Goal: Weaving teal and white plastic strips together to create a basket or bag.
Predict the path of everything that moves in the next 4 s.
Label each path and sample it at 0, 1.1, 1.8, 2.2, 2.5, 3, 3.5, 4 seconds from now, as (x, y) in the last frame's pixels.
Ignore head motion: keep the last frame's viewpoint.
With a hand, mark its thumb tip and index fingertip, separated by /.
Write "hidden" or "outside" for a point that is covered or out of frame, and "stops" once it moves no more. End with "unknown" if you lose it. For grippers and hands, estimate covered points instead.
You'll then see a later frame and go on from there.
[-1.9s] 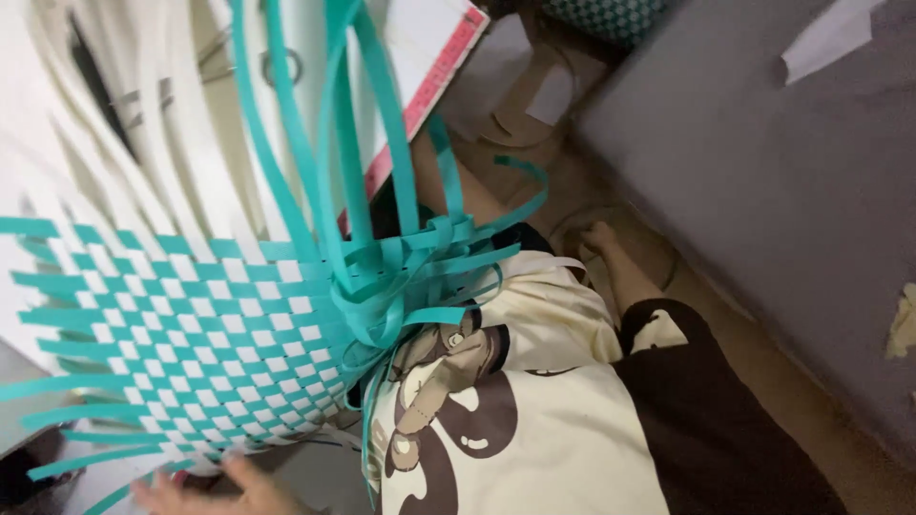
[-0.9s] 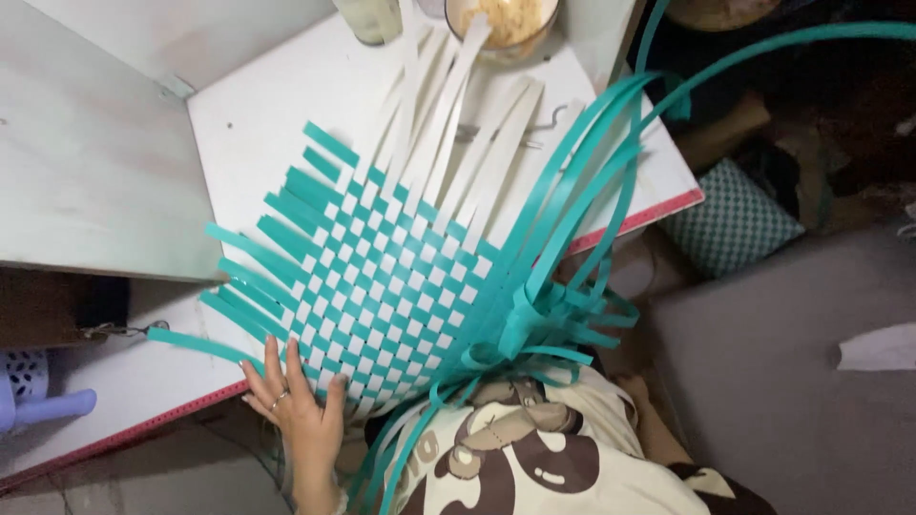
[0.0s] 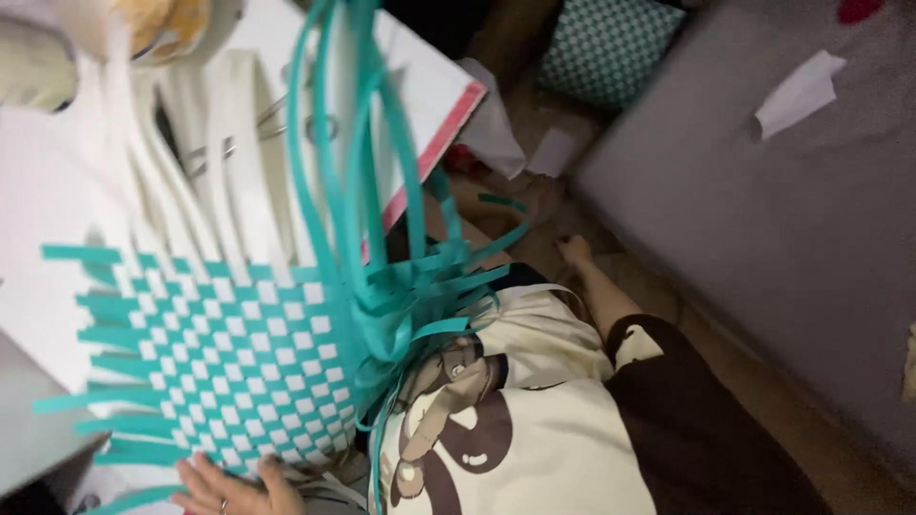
teal and white woven panel: (250, 358) (283, 373) (280, 377) (274, 377) (280, 380) (276, 378) stops
long white plastic strip: hidden hidden hidden hidden (531, 157) (541, 145) (532, 159) (581, 114)
left hand: (265, 454)/(197, 457) (269, 483)/(213, 475) (268, 485)/(208, 477) (267, 483)/(206, 479) (270, 484)/(212, 478) (263, 481)/(206, 477) stops
right hand: (554, 241)/(557, 250) (556, 268)/(560, 269) (557, 271)/(558, 270) (557, 263)/(560, 265) (554, 214)/(559, 219) (545, 176)/(553, 171) (518, 195)/(539, 184) (548, 131)/(558, 122)

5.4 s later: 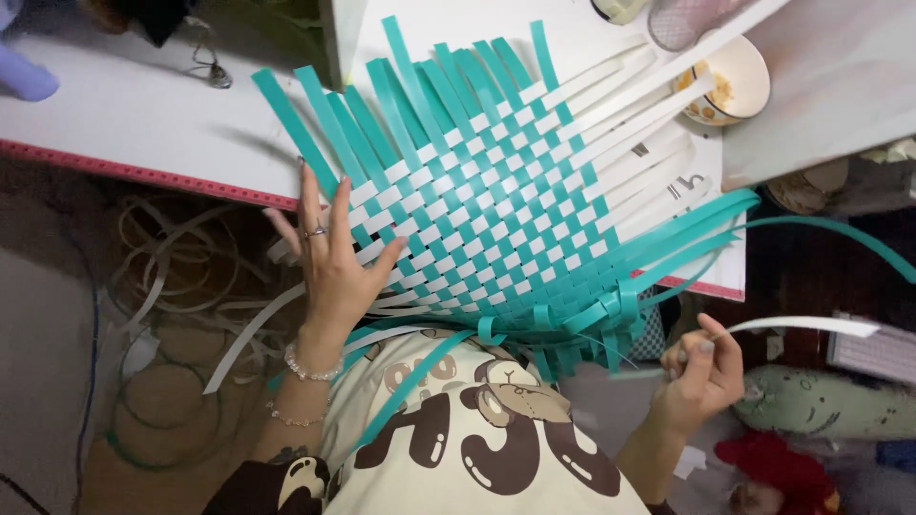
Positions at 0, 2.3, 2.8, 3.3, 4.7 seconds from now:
teal and white woven panel: (487, 215) (487, 225) (493, 220) (503, 219) (511, 198)
long white plastic strip: (794, 323) (702, 410) (691, 419) hidden (721, 87)
left hand: (407, 236)/(345, 180) (372, 252)/(353, 221) (370, 257)/(352, 225) (421, 289)/(413, 259) (527, 182)/(513, 116)
right hand: (705, 340)/(700, 320) (816, 387)/(798, 376) (828, 429)/(842, 431) unknown

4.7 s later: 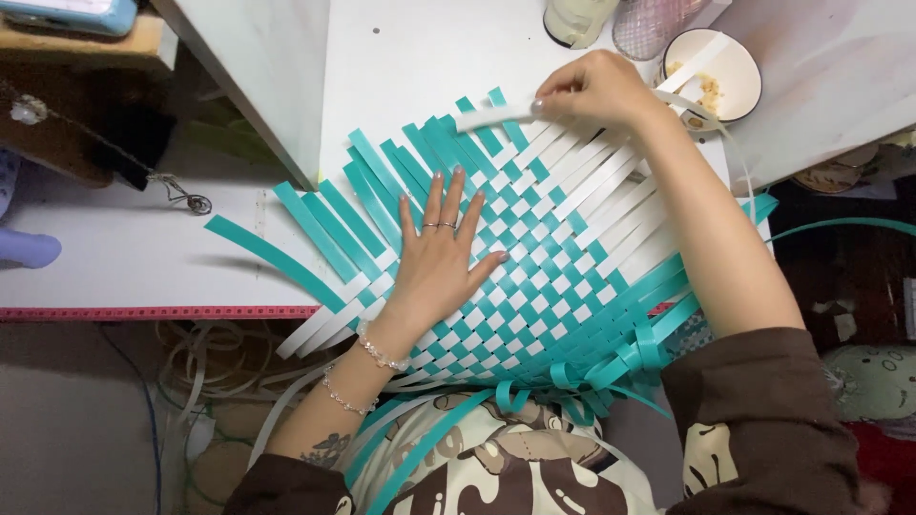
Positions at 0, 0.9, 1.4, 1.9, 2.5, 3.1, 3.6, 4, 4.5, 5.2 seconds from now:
long white plastic strip: (694, 114) (659, 169) (654, 162) (660, 157) (701, 133) (701, 164) (677, 178) (670, 202) (658, 181) (660, 196)
left hand: (506, 253)/(480, 190) (503, 175)/(459, 126) (515, 164)/(466, 97) (468, 137)/(456, 91) (471, 123)/(476, 142) (469, 136)/(455, 146) (472, 122)/(439, 139) (468, 132)/(452, 146) (464, 111)/(452, 124) (438, 99)/(437, 123)
right hand: (538, 102)/(538, 103) (527, 119)/(519, 112) (521, 92)/(517, 88) (518, 88)/(519, 91) (546, 110)/(546, 114) (507, 124)/(499, 127) (501, 121)/(488, 117) (497, 119)/(495, 127) (479, 133)/(501, 147) (473, 133)/(480, 139)

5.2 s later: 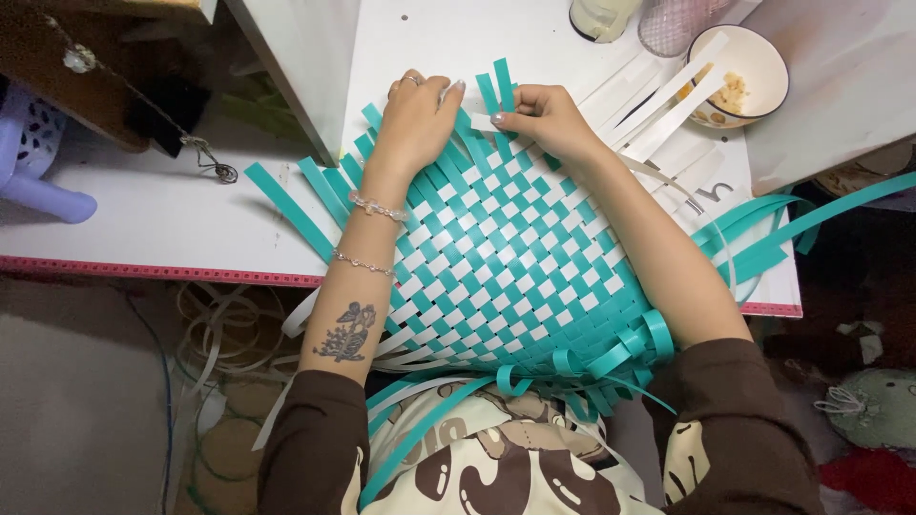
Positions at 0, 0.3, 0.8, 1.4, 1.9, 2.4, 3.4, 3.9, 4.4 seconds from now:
long white plastic strip: (676, 186) (677, 178) (679, 178) (674, 177) (698, 92) (670, 96) stops
left hand: (459, 81)/(458, 107) (472, 87)/(455, 106) (477, 116)/(473, 116) (480, 121)/(475, 116) (458, 174)/(468, 153) (458, 166)/(459, 141) (454, 140)/(432, 135) (455, 129)/(427, 88) (459, 150)/(460, 131)
right hand: (492, 116)/(498, 123) (494, 115)/(499, 119) (497, 111)/(499, 116) (494, 112)/(488, 103) (542, 80)/(542, 56) (471, 147)/(464, 132) (467, 153)/(467, 151) (466, 153)/(468, 150) (466, 142)/(465, 144)

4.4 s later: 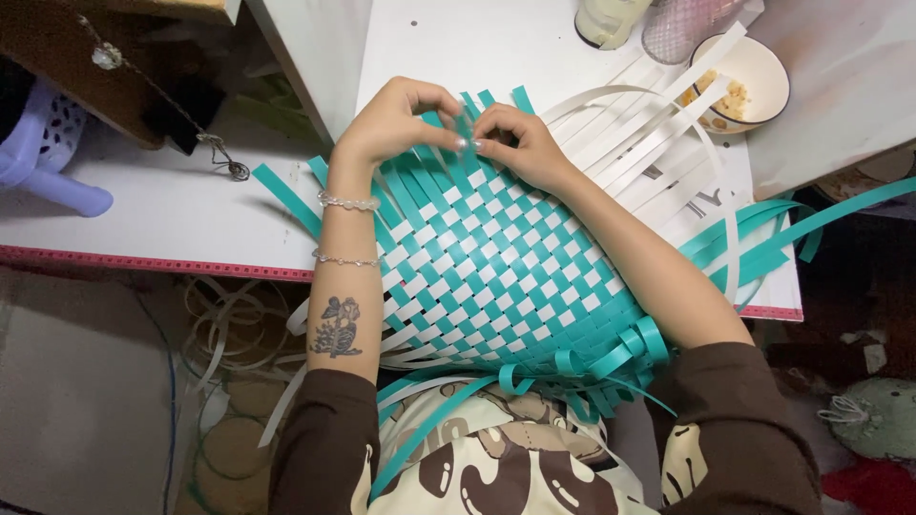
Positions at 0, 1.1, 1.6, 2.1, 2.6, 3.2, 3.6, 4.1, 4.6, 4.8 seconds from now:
long white plastic strip: (666, 100) (665, 102) (636, 99) (644, 97) (644, 101) (639, 98) (640, 98) (637, 100) (619, 120) (614, 110)
left hand: (466, 149)/(467, 131) (445, 153)/(445, 160) (426, 189)/(423, 191) (425, 145)/(406, 159) (434, 150)/(427, 155) (431, 184)/(430, 181) (435, 182)/(435, 178) (431, 181)/(423, 165) (389, 217)/(371, 217) (405, 242)/(383, 238)
right hand: (472, 142)/(471, 144) (488, 153)/(472, 123) (450, 169)/(443, 157) (447, 172)/(462, 162) (450, 165)/(467, 158) (450, 154)/(467, 153) (449, 154)/(464, 153) (447, 161)/(456, 156) (447, 172)/(434, 132) (441, 203)/(416, 169)

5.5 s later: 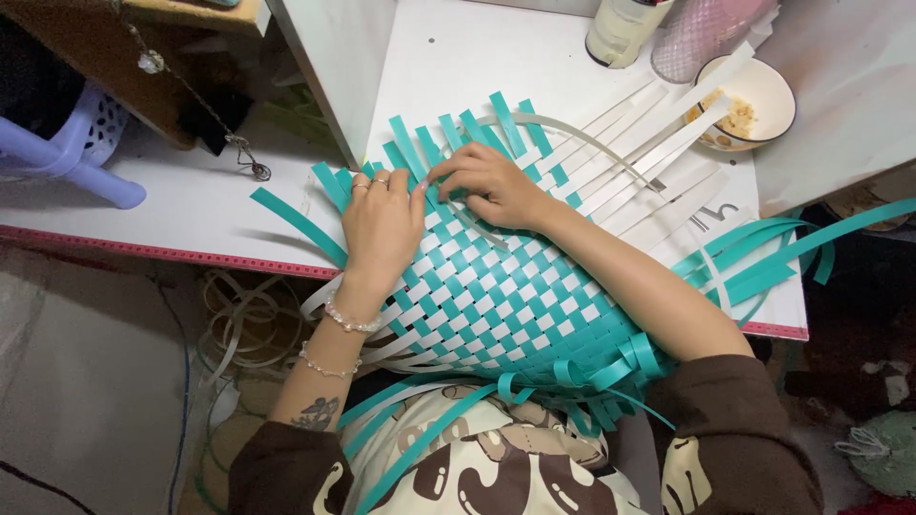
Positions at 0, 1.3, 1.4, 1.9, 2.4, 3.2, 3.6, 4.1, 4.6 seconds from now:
long white plastic strip: (608, 152) (601, 129) (598, 124) (603, 117) (597, 135) (646, 117) stops
left hand: (421, 185)/(404, 177) (386, 204)/(406, 197) (382, 203)/(392, 197) (407, 210)/(390, 181) (383, 236)/(383, 210) (346, 231)/(369, 221) (350, 232)/(371, 226) (355, 236)/(375, 229) (334, 204)/(313, 191)
right hand: (466, 189)/(443, 202) (442, 177)/(440, 184) (442, 179)/(440, 186) (443, 182)/(425, 179) (455, 164)/(441, 131) (450, 176)/(447, 170) (452, 170)/(459, 180) (421, 208)/(401, 196) (401, 215)/(408, 217)

